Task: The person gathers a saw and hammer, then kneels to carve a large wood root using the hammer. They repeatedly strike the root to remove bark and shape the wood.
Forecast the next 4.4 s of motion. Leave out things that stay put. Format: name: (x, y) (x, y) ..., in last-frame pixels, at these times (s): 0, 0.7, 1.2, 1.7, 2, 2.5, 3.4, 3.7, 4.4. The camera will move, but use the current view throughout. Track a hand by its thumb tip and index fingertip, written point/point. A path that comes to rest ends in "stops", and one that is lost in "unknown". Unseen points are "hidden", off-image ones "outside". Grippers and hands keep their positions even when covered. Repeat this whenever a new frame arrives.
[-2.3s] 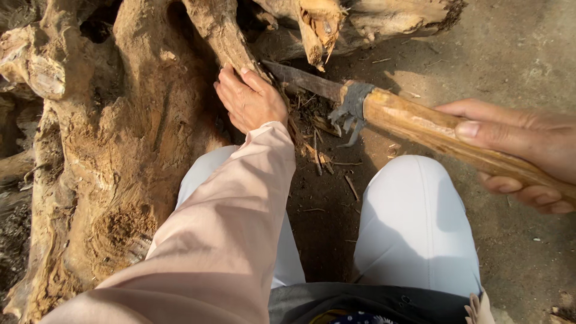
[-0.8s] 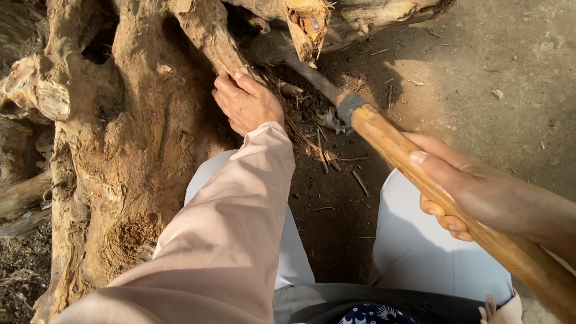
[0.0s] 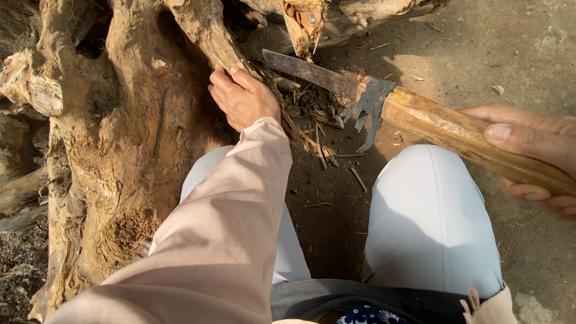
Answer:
long wooden-handled chisel blade: (468, 138) (374, 134) (338, 145) (403, 147) (403, 152) (391, 172) (407, 246) (397, 243) (397, 243)
right hand: (467, 132)/(456, 133) (361, 130)/(358, 119) (334, 137)/(327, 127) (390, 142)/(377, 131) (396, 148)/(382, 133) (377, 170)/(373, 147) (399, 248)/(391, 203) (390, 250)/(389, 204) (388, 245)/(376, 207)

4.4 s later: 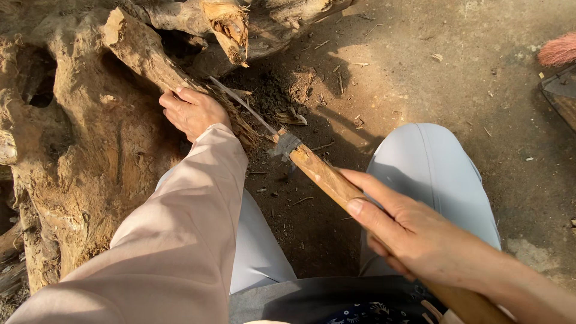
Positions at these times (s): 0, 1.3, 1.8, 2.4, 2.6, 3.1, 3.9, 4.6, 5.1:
long wooden-handled chisel blade: (358, 202) (382, 145) (346, 132) (319, 126) (336, 133) (305, 119) (333, 105) (333, 120) (338, 127)
left hand: (175, 84)/(169, 89) (174, 86)/(165, 89) (179, 86)/(172, 90) (179, 86)/(172, 90) (177, 84)/(170, 89) (176, 84)/(166, 89) (175, 88)/(167, 91) (167, 95)/(162, 95) (158, 103)/(155, 101)
right hand: (347, 204)/(336, 177) (375, 163)/(365, 125) (329, 141)/(317, 109) (309, 123)/(300, 116) (326, 130)/(320, 116) (295, 115)/(292, 110) (320, 105)/(313, 99) (328, 122)/(316, 115) (344, 122)/(329, 120)

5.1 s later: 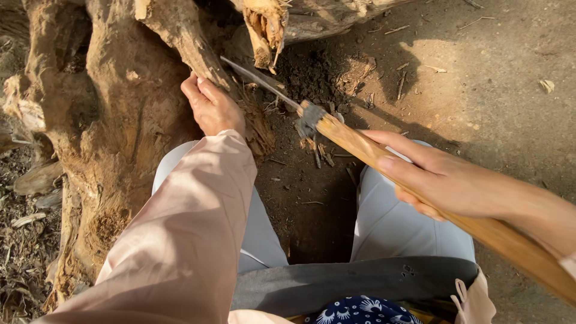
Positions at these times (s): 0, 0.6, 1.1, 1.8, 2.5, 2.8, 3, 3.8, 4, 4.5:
long wooden-handled chisel blade: (380, 159) (369, 178) (310, 143) (344, 147) (320, 140) (301, 134) (294, 126) (438, 142) (420, 126) (397, 113)
left hand: (198, 77)/(197, 71) (196, 75)/(196, 68) (196, 70)/(193, 63) (197, 69)/(193, 61) (198, 70)/(194, 64) (196, 67)/(193, 60) (189, 63)/(186, 56) (186, 64)/(183, 57) (185, 65)/(182, 58) (181, 63)/(179, 56)
right hand: (387, 162)/(375, 145) (353, 161)/(340, 147) (301, 127)/(293, 122) (325, 128)/(316, 135) (306, 120)/(304, 131) (305, 125)/(293, 128) (277, 125)/(284, 105) (415, 159)/(424, 109) (397, 142)/(404, 92) (378, 124)/(394, 126)

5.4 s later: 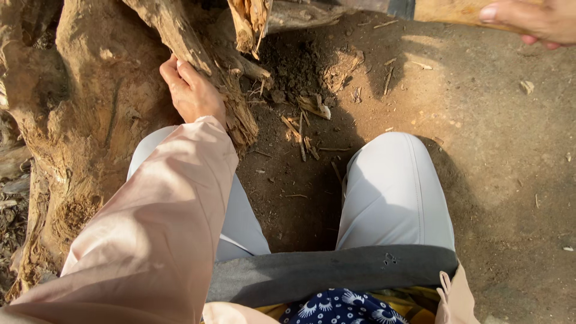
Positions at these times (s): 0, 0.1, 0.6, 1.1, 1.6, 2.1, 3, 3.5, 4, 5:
long wooden-handled chisel blade: (481, 11) (487, 5) outside outside outside (572, 5) (492, 24) (469, 39) (371, 166) (351, 163)
left hand: (175, 59)/(175, 52) (175, 57)/(175, 50) (174, 56)/(174, 48) (175, 55)/(173, 48) (176, 54)/(176, 48) (179, 57)/(176, 49) (175, 42)/(171, 40) (174, 33)/(171, 33) (348, 160)/(334, 144) (367, 178)/(371, 180)
right hand: (454, 7)/(461, 13) (451, 5)/(461, 9) outside/(459, 4) outside (403, 2)/outside (509, 5)/outside (480, 33)/(503, 36) (456, 37)/(461, 54) (361, 134)/(349, 157) (435, 215)/(458, 192)

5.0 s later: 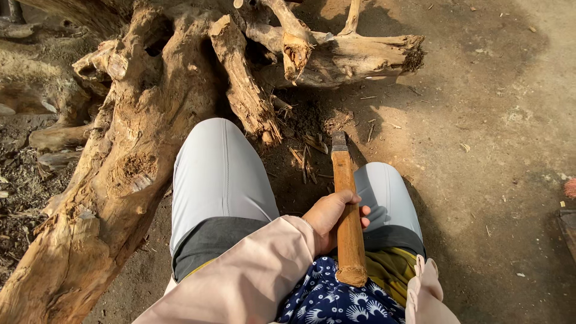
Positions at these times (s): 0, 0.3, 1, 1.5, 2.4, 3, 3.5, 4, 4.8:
long wooden-handled chisel blade: (345, 187) (344, 188) (344, 189) (353, 191) (401, 197) (480, 160) (344, 219) (292, 203) (276, 180)
left hand: (357, 199)/(359, 202) (356, 200)/(358, 202) (355, 200)/(358, 204) (378, 219)/(362, 210) (231, 111)/(237, 98) (175, 123)/(116, 80) unknown
right hand: (408, 231)/(424, 215) (405, 227)/(424, 211) (403, 233)/(427, 219) (344, 167)/(355, 166) (388, 181)/(380, 185) (469, 139)/(455, 147) (338, 215)/(326, 189) (282, 188)/(277, 176) (259, 170)/(268, 158)

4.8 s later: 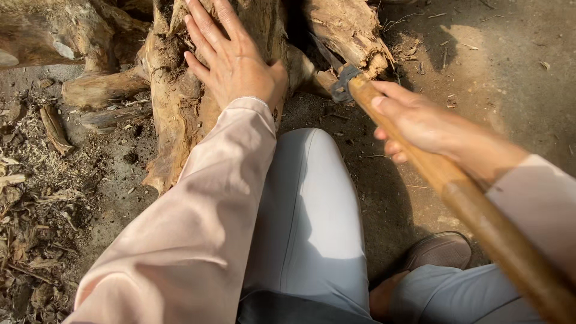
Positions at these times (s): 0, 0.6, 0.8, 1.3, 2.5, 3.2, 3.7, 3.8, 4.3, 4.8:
long wooden-handled chisel blade: (387, 115) (411, 99) (413, 98) (405, 90) (473, 133) (426, 107) (461, 147) (466, 150) (456, 140) (394, 103)
left hand: (273, 65)/outside (280, 61)/outside (280, 61)/outside (270, 55)/outside stops
right hand: (371, 105)/(365, 91) (389, 93)/(375, 88) (390, 92)/(378, 84) (385, 91)/(374, 77) (470, 129)/(462, 108) (406, 89)/(398, 72) (470, 142)/(443, 116) (468, 128)/(436, 111) (457, 116)/(437, 101) (390, 76)/(367, 68)

